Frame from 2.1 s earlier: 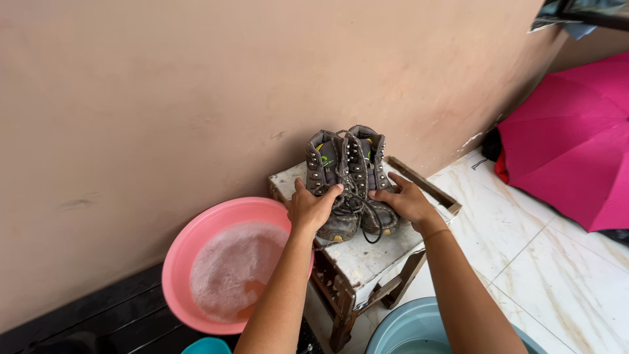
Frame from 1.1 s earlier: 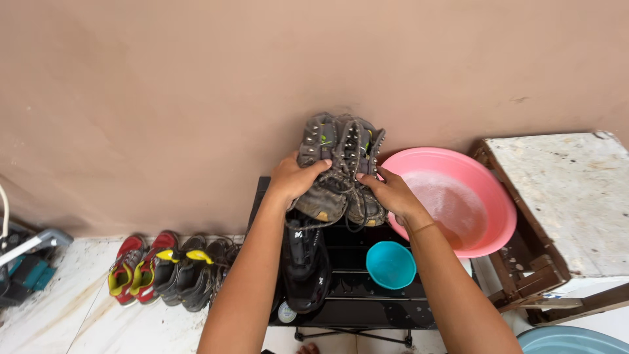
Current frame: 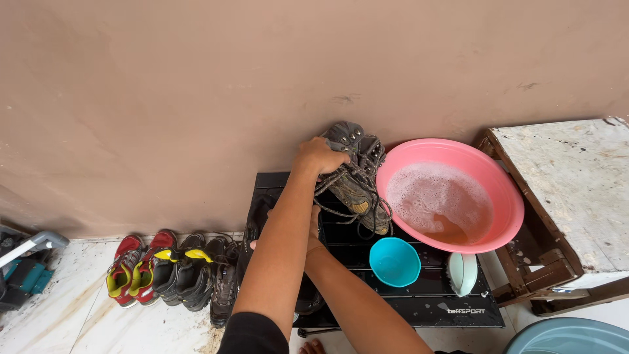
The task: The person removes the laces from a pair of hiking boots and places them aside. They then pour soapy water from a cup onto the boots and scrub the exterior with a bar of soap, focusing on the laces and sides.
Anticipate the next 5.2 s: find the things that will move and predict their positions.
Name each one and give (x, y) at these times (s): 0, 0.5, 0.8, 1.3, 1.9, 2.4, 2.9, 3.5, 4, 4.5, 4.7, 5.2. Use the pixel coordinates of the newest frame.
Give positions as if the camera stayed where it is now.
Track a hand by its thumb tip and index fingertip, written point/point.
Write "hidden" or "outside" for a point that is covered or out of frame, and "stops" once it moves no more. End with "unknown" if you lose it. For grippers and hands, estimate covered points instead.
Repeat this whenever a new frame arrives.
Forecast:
grey hiking boot: (347, 165) (343, 167) (334, 178) (310, 202) (309, 205) (312, 202) (309, 204) (285, 202) (279, 186) stops
grey hiking boot: (372, 187) (372, 187) (372, 187) (372, 187) (372, 187) (372, 187) (372, 187) (334, 201) (330, 192) (325, 181) (333, 193) (333, 193)
pair of black sneakers: (258, 241) (301, 304) (311, 298) (491, 233) (572, 189) (566, 152) stops
grey-brown boot laces: (352, 189) (345, 191) (335, 199) (314, 236) (314, 236) (314, 236) (314, 236) (314, 236) (314, 236) (270, 206) (268, 207) (308, 211)
left hand: (352, 154)/(323, 139) (347, 157)/(322, 142) (334, 171)/(323, 158) (308, 203)/(283, 187) (305, 207)/(279, 188) (308, 205)/(285, 185) (310, 215)/(286, 192) (289, 259)/(285, 213) (252, 220)/(252, 190) (251, 202)/(251, 190) (245, 192)/(247, 185) (304, 189)/(307, 165)
right hand: (280, 237)/(279, 232) (267, 268)/(282, 260) (309, 323)/(321, 310) (505, 218)/(515, 208) (578, 178)/(610, 146) (548, 219)/(588, 202) (502, 208)/(521, 190) (346, 255)/(351, 214) (308, 242)/(318, 211) (298, 222)/(308, 197) (293, 217)/(295, 214) (312, 228)/(326, 172)

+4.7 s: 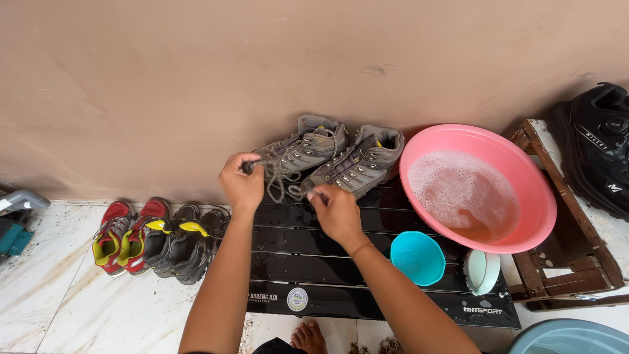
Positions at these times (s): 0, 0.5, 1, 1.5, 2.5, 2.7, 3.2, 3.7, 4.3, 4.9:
grey-brown boot laces: (282, 185) (336, 195) (358, 241) (382, 274) (392, 239) (379, 250) (363, 251) (375, 248) (357, 238) (400, 229)
left hand: (257, 166)/(260, 158) (337, 171)/(344, 143) (355, 261)/(378, 216) (390, 278)/(401, 251) (338, 234)/(341, 235) (365, 255)/(373, 214) (341, 224)/(344, 221) (360, 252)/(366, 227) (251, 220)/(247, 206) (341, 233)/(343, 216)
right hand: (309, 198)/(311, 195) (342, 215)/(360, 153) (365, 259)/(364, 213) (397, 273)/(382, 218) (403, 235)/(404, 225) (371, 249)/(375, 225) (390, 257)/(386, 228) (411, 222)/(403, 222) (437, 219)/(442, 214) (481, 239)/(487, 224)

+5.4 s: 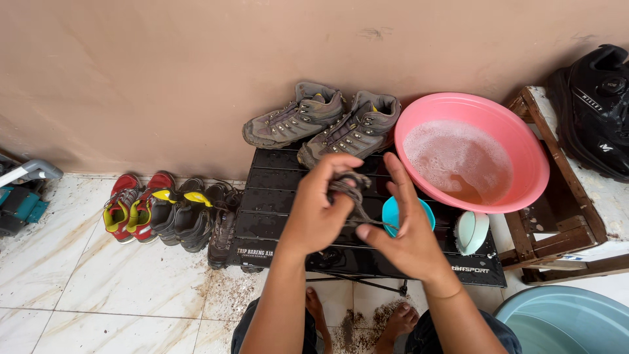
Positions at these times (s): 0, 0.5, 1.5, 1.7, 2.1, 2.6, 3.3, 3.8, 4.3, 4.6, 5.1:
grey-brown boot laces: (351, 192) (338, 190) (387, 207) (389, 204) (395, 198) (349, 195) (361, 221) (460, 201) outside stops
left hand: (348, 187)/(359, 158) (307, 172)/(299, 151) (378, 222)/(396, 189) (403, 249)/(406, 193) (384, 232)/(386, 213) (345, 186)/(340, 170) (354, 208)/(367, 174) (406, 217)/(391, 170) (422, 229)/(423, 201) (416, 226)/(417, 198) (349, 205)/(352, 190)
right hand: (358, 231)/(390, 159) (350, 224)/(350, 233) (391, 215)/(374, 189) (391, 205)/(380, 182) (420, 197)/(414, 178) (364, 221)/(361, 211) (352, 232)/(346, 218) (457, 188)/(452, 181) outside (628, 209)/outside (476, 223)/(510, 199)

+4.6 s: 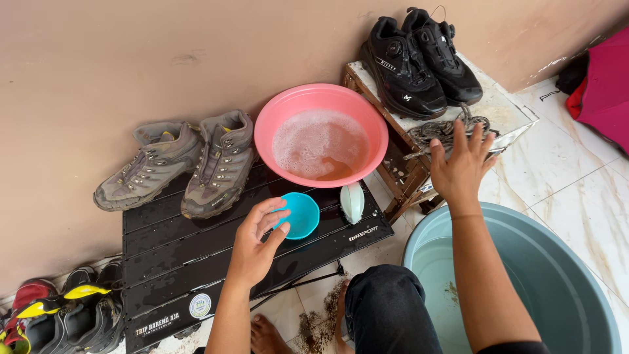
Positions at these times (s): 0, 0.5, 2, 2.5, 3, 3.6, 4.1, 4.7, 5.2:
grey hiking boot: (219, 165) (219, 165) (224, 198) (226, 208) (229, 212) (218, 221) stops
small teal plastic cup: (296, 215) (296, 215) (296, 215) (296, 215) (295, 216) (363, 202) (454, 305) (447, 266) (314, 201)
left hand: (289, 227)/(282, 200) (229, 232)/(227, 216) (209, 255)/(175, 217) (207, 267)/(175, 221) (211, 271)/(175, 218) (337, 233)/(340, 219) (457, 283)/(461, 273) (441, 255)/(439, 245) (267, 238)/(268, 222)
right hand: (433, 140)/(456, 123) (344, 197)/(357, 167) (341, 213)/(374, 164) (326, 224)/(344, 175) (297, 244)/(296, 238) (352, 231)/(375, 175) (450, 327)/(460, 288) (432, 285)/(449, 246) (311, 237)/(305, 172)

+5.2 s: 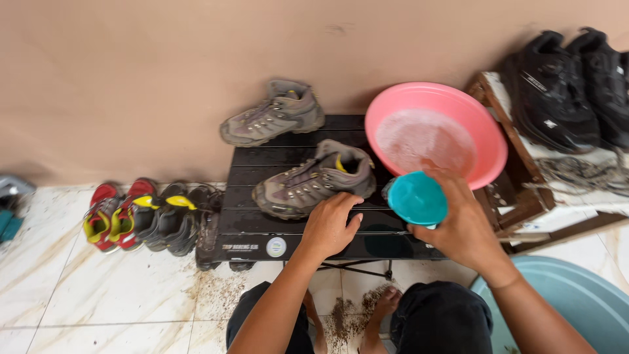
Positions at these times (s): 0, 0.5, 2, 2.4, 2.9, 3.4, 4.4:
grey hiking boot: (314, 182) (317, 183) (321, 184) (321, 184) (321, 184) (322, 181) (322, 160)
small teal plastic cup: (418, 199) (362, 181) (448, 225) (534, 326) (480, 351) (506, 256) (361, 145)
left hand: (357, 216)/(362, 201) (276, 193)/(274, 185) (387, 233)/(391, 223) (530, 327)/(534, 311) (471, 282)/(474, 261) (302, 210)/(275, 179) (285, 191)/(301, 157)
right hand: (403, 230)/(422, 168) (348, 208)/(369, 151) (426, 251)/(478, 202) (515, 344)/(566, 313) outside/(501, 336) (490, 283)/(528, 232) (353, 173)/(383, 121)

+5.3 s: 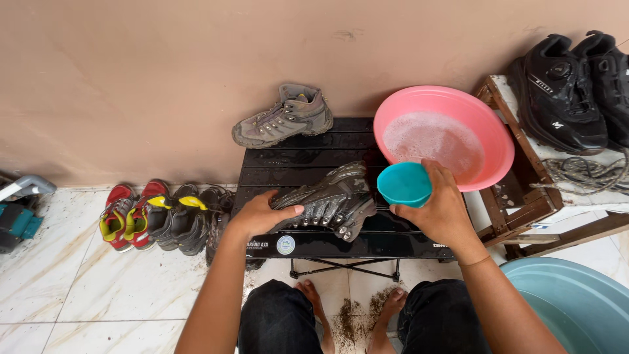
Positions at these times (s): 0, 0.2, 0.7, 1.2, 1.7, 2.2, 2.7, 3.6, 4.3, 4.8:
grey hiking boot: (327, 202) (326, 199) (325, 179) (327, 191) (328, 174) (325, 162) (325, 162) (325, 162) (318, 162) (317, 167)
small teal plastic cup: (405, 184) (396, 174) (392, 139) (362, 144) (416, 145) (513, 259) outside (488, 241) (447, 217) (454, 219)
pale green soap-shaped scrubber: (424, 215) (424, 215) (424, 215) (424, 215) (424, 215) (424, 215) (424, 215) (424, 215) (424, 215) (401, 213)
left hand: (302, 209)/(275, 195) (303, 219)/(277, 188) (310, 223)/(279, 173) (311, 230)/(283, 178) (307, 214)/(284, 178) (419, 233)/(430, 217) (518, 307)/(536, 293) (303, 187)/(294, 168) (286, 196)/(283, 167) (291, 191)/(277, 174)
right hand: (392, 208)/(424, 161) (383, 198)/(416, 148) (387, 170)/(411, 107) (373, 179)/(369, 110) (404, 170)/(444, 117) (489, 278)/(547, 248) outside (468, 264)/(509, 221) (429, 238)/(474, 201) (400, 221)/(402, 197)

